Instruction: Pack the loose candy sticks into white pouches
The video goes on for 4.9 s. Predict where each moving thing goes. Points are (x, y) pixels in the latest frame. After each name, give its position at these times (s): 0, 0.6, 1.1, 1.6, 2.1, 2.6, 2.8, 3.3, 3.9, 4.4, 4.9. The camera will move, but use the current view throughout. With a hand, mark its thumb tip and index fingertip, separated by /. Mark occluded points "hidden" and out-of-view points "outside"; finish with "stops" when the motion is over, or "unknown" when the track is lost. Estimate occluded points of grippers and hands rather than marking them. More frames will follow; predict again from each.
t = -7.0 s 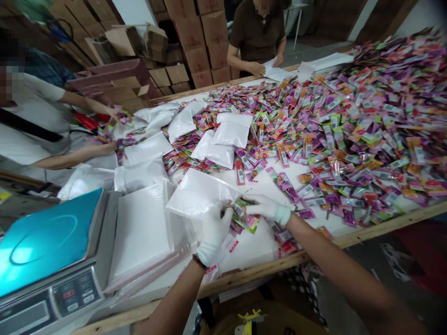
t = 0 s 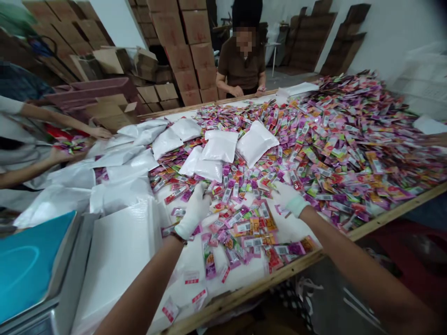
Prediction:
bunch of wrapped candy sticks: hidden hidden hidden hidden hidden hidden (262, 222) (256, 215) (257, 212) (241, 218) (243, 246)
handful of purple candy packets: hidden hidden hidden hidden hidden hidden (231, 237) (241, 235) (215, 229) (224, 219) (194, 236)
left hand: (211, 196)/(212, 191) (216, 200)/(215, 196) (220, 208)/(217, 204) (223, 218)/(221, 214) (221, 196)/(220, 188) unknown

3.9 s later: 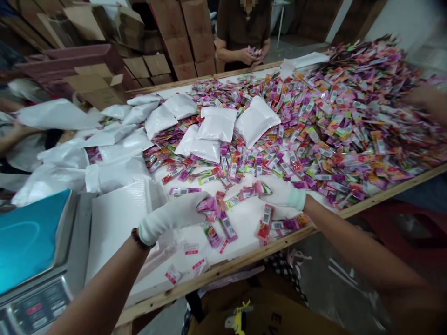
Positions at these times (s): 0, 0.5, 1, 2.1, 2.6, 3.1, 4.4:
bunch of wrapped candy sticks: (253, 191) (237, 197) (238, 222) (225, 209) (225, 207) (207, 185) (224, 204)
handful of purple candy packets: (211, 207) (221, 197) (191, 213) (173, 196) (175, 184) (175, 174) hidden
left hand: (207, 217)/(210, 210) (217, 201)/(217, 197) (185, 218)/(189, 212) (172, 201)/(169, 201) (173, 191)/(171, 187) (177, 180)/(174, 177) (176, 223)/(180, 210)
right hand: (261, 195)/(253, 184) (246, 201)/(235, 195) (245, 217)/(231, 220) (235, 210)/(222, 202) (232, 207)/(226, 200) (215, 185)/(210, 179) (219, 207)/(222, 206)

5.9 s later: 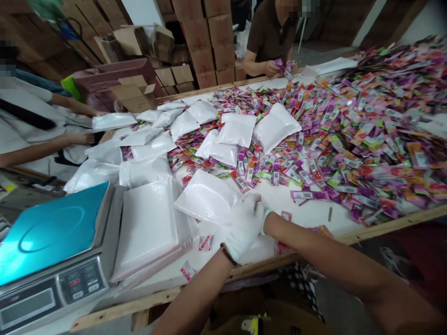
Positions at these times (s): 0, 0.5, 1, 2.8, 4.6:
white bubble pouch: (208, 198) (204, 197) (204, 194) (230, 149) (220, 189)
bunch of wrapped candy sticks: hidden (239, 209) (244, 209) (238, 151) hidden
left hand: (253, 202)/(256, 197) (232, 213)/(234, 210) (236, 213)/(238, 212) (205, 142)/(203, 151) (243, 210)/(251, 202)

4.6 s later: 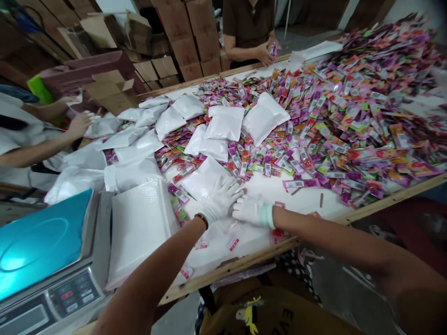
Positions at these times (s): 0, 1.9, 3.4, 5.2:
white bubble pouch: (211, 186) (134, 124) stops
handful of purple candy packets: hidden hidden (209, 206) (230, 189)
right hand: (238, 219)/(238, 222) (255, 163)/(255, 155) unknown

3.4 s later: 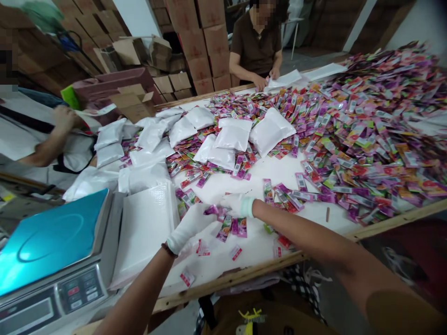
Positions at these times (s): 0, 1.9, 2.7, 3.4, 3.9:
handful of purple candy packets: (215, 212) (237, 196) (247, 206) (226, 188) hidden
handful of pink candy packets: hidden (293, 177) (387, 168) (314, 167) (284, 171)
left hand: (214, 215)/(210, 219) (243, 201)/(241, 202) (249, 212)/(249, 206) (232, 190)/(229, 190) (269, 170)/(267, 164)

